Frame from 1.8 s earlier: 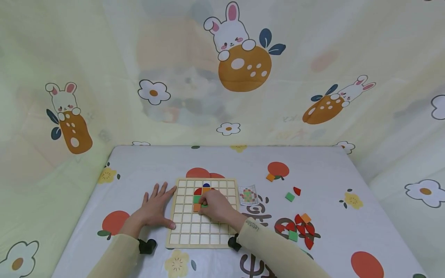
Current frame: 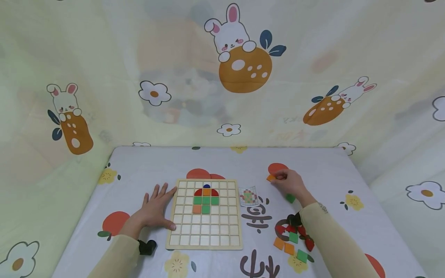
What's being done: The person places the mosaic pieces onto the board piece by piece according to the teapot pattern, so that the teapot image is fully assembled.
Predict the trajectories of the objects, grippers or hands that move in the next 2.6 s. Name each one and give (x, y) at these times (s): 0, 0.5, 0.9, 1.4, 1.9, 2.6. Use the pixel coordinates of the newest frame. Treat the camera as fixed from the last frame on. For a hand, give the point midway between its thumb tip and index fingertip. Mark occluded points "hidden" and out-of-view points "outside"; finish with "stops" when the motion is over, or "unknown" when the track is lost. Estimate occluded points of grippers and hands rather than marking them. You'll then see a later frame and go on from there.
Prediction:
orange square tile: (270, 178) (271, 178) (272, 178) (262, 177) (237, 192) (219, 206)
right hand: (279, 177) (279, 179) (279, 178) (270, 178) (246, 191) (227, 205)

